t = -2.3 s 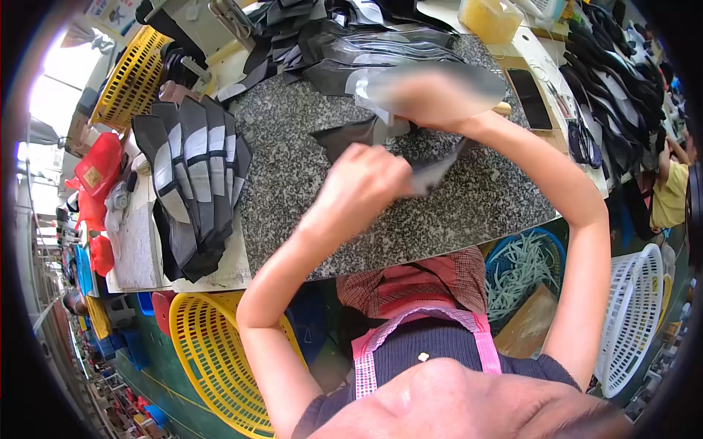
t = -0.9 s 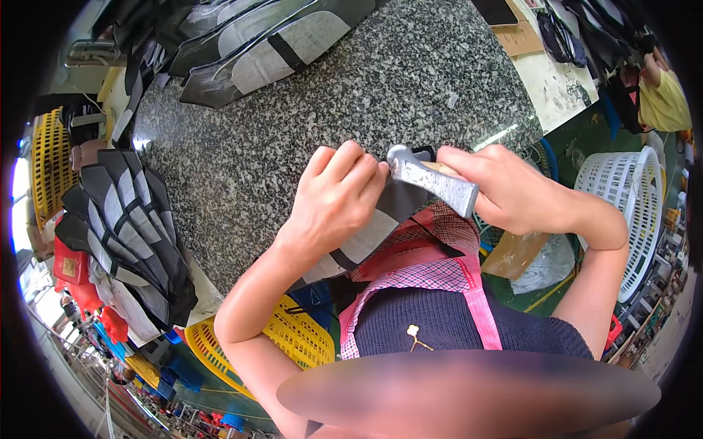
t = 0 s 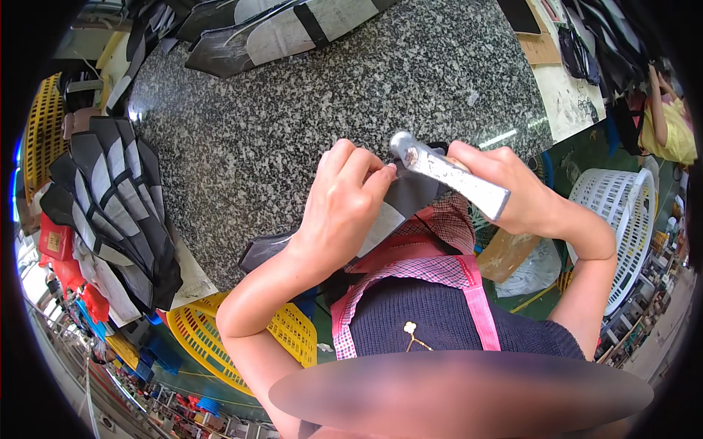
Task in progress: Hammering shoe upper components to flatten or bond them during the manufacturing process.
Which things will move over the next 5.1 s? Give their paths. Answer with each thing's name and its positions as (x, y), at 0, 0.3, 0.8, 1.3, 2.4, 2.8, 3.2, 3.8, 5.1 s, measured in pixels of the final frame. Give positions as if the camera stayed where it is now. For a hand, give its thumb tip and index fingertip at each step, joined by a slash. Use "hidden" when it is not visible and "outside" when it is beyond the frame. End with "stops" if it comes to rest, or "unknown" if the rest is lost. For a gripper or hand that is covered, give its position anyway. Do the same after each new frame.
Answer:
metal hammer with wooden handle: (445, 172) (444, 170) (444, 180) (438, 185) (468, 168) (461, 166) (461, 181) (434, 196) (466, 179)
black and grey shoe upper piece: (368, 230) (361, 238) (367, 243) (362, 248) (408, 203) (399, 209) (399, 211) (402, 209) (443, 158)
left hand: (380, 185)/(392, 170) (377, 187)/(376, 173) (375, 205)/(379, 197) (364, 221)/(368, 207) (395, 181)/(408, 162) (381, 198)/(381, 183) (373, 206)/(386, 186) (363, 214)/(358, 195) (398, 186)/(396, 178)
right hand: (462, 194)/(442, 167) (450, 184)/(454, 172) (449, 195)/(452, 178) (444, 200)/(449, 179) (476, 186)/(477, 170) (462, 184)/(457, 169) (471, 197)/(471, 179) (442, 206)/(443, 192) (468, 206)/(459, 172)

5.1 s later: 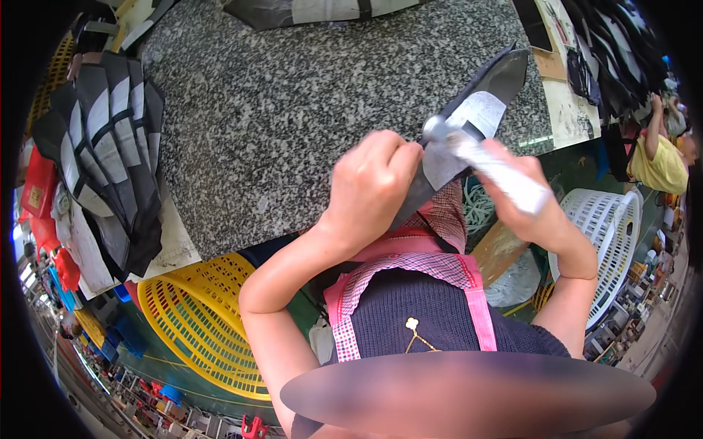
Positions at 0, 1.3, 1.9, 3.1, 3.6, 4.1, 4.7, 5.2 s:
metal hammer with wooden handle: (481, 161) (460, 177) (443, 176) (484, 122) (558, 84) (538, 58) (516, 15) (512, 3)
black and grey shoe upper piece: (461, 140) (468, 130) (457, 126) (443, 144) (86, 179) (69, 181) stops
left hand: (414, 162)/(414, 153) (385, 180)/(381, 171) (377, 189)/(370, 179) (410, 201)/(424, 167) (121, 208)/(112, 194) outside outside (173, 425)/(181, 424)
right hand: (480, 188)/(476, 154) (459, 195)/(464, 179) (446, 190)/(452, 176) (484, 141)/(465, 136) (574, 78)/(550, 95) (547, 39)/(523, 68) outside/(499, 33) outside/(496, 15)

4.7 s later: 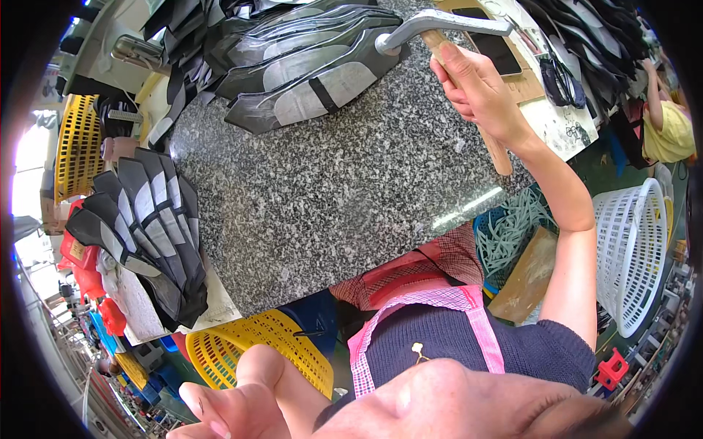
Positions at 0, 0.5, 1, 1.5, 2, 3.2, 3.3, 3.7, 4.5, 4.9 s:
metal hammer with wooden handle: (453, 64) (448, 50) (437, 19) (440, 43) (453, 51) (633, 211) (623, 216) (483, 210) (476, 201) (485, 191)
black and grey shoe upper piece: (321, 93) (321, 93) (335, 92) (376, 164) (341, 176) (398, 261) (397, 260) (386, 259) (387, 262) (402, 263)
stack of black and grey shoe uppers: (305, 60) (305, 60) (319, 54) (332, 101) (307, 116) stops
left hand: outside (202, 419)/(209, 422) (248, 46)/(236, 65) (253, 102)/(234, 99) (211, 160)/(178, 164) (433, 205)/(425, 187) (428, 203)/(424, 183) (424, 203)/(424, 185) (418, 207)/(412, 193) (412, 225)/(423, 207)
right hand: (447, 45)/(446, 86) (432, 37)/(440, 68) (410, 2)/(411, 6) (409, 40)/(421, 38) (407, 46)/(428, 45) (659, 249)/(647, 240) (610, 169)/(594, 174) (492, 221)/(482, 209) (483, 214)/(478, 201) (484, 209)/(481, 192)

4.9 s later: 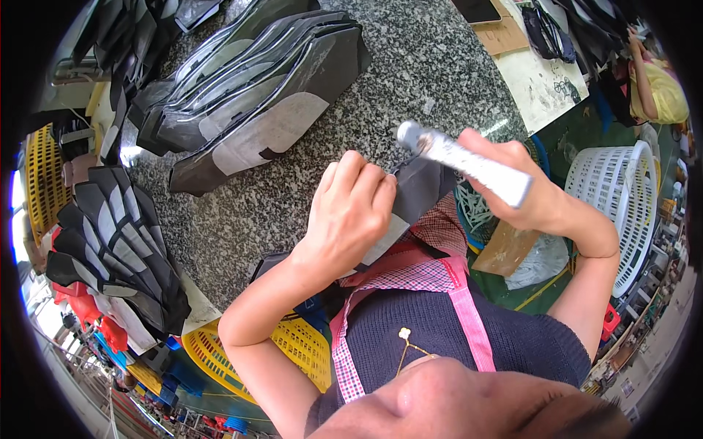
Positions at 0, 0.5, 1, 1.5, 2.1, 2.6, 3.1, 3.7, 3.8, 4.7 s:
metal hammer with wooden handle: (462, 161) (445, 178) (440, 179) (432, 190) (454, 159) (451, 161) (464, 158) (424, 183) (442, 185) (381, 224)
black and grey shoe upper piece: (373, 244) (364, 249) (362, 250) (357, 255) (392, 211) (395, 213) (385, 220) (381, 222) (383, 221) (383, 236)
left hand: (380, 201)/(391, 181) (379, 193)/(377, 178) (375, 207)/(375, 193) (366, 221)/(362, 214) (396, 168)/(393, 157) (384, 191)/(382, 178) (370, 208)/(369, 194) (358, 224)/(352, 211) (359, 227)/(355, 214) (326, 260)/(326, 242)
right hand: (462, 182)/(458, 163) (447, 196)/(448, 178) (445, 194)/(444, 181) (441, 201)/(437, 183) (453, 169)/(451, 156) (459, 178)/(453, 163) (455, 182)/(455, 166) (431, 200)/(429, 187) (434, 213)/(429, 199) (390, 244)/(389, 224)

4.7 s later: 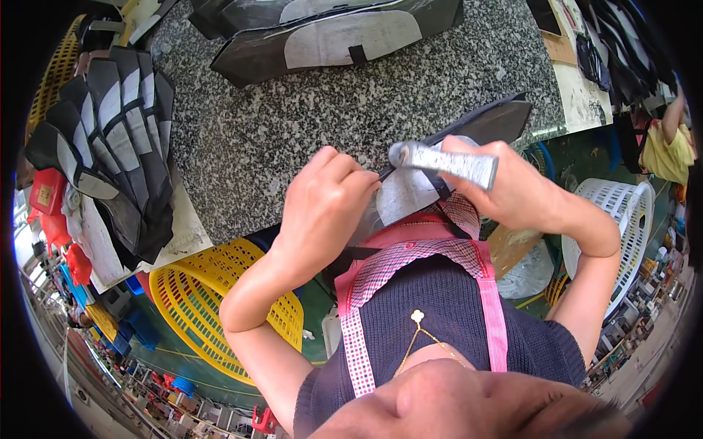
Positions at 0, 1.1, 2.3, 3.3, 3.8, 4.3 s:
metal hammer with wooden handle: (443, 164) (492, 144) (467, 155) (472, 153) (457, 175) (474, 151)
black and grey shoe upper piece: (428, 184) (480, 139) (477, 137) (471, 134) (474, 132) (470, 136)
left hand: (364, 196)/(370, 176) (412, 169)/(416, 154) (391, 160)/(399, 153) (404, 156)/(401, 144) (394, 173)/(403, 154) (389, 172)/(393, 158)
right hand: (448, 185)/(450, 165) (490, 169)/(489, 141) (474, 169)/(465, 147) (477, 167)/(467, 152) (475, 180)/(479, 162) (467, 166)/(468, 149)

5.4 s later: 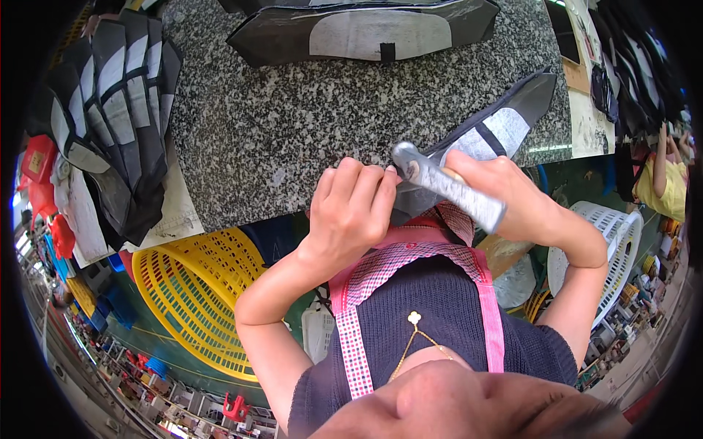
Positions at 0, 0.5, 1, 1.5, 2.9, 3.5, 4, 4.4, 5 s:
metal hammer with wooden handle: (446, 184) (456, 176) (633, 117) (562, 60) (519, 165) (515, 176) (527, 154) (529, 156) (518, 167)
black and grey shoe upper piece: (481, 143) (479, 144) (301, 104) (86, 123) (86, 98) stops
black and grey shoe upper piece: (379, 34) (379, 34) (379, 34) (379, 34) (403, 182) (402, 192) (396, 197) (400, 202) (416, 204)
left hand: (389, 188)/(387, 174) (425, 212)/(427, 187) (289, 128)/(290, 73) (122, 159)/(108, 123) (433, 155)/(424, 124) (458, 139)/(460, 130) (438, 155)/(455, 141) (446, 154)/(444, 146) (440, 164)/(459, 148)
right hand: (460, 191)/(460, 169) (458, 191)/(455, 166) (646, 129)/(600, 111) (566, 46)/(538, 59) (520, 181)/(523, 169) (516, 190)/(509, 171) (526, 173)/(526, 165) (522, 170)/(516, 154) (515, 177)/(511, 147)

